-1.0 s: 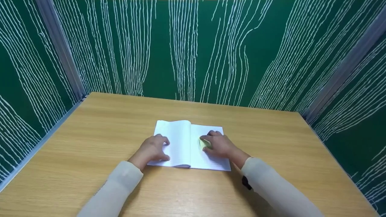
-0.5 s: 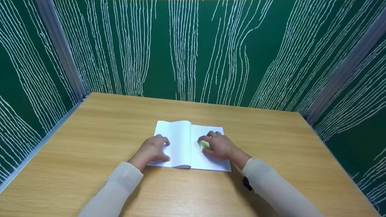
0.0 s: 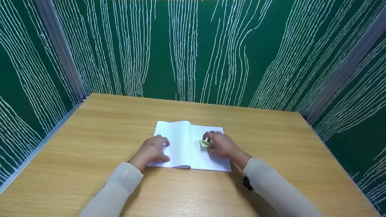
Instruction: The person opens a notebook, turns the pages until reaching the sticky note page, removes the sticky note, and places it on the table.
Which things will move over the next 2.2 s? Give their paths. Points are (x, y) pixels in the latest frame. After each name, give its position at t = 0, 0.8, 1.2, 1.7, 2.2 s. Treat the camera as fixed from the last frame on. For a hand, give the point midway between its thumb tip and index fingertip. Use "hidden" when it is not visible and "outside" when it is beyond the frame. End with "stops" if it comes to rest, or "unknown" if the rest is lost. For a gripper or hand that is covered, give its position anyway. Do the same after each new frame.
yellow sticky note: (206, 143) (211, 133) (228, 135) (236, 139) (235, 144)
right hand: (213, 143) (222, 131) (238, 132) (247, 137) (242, 146)

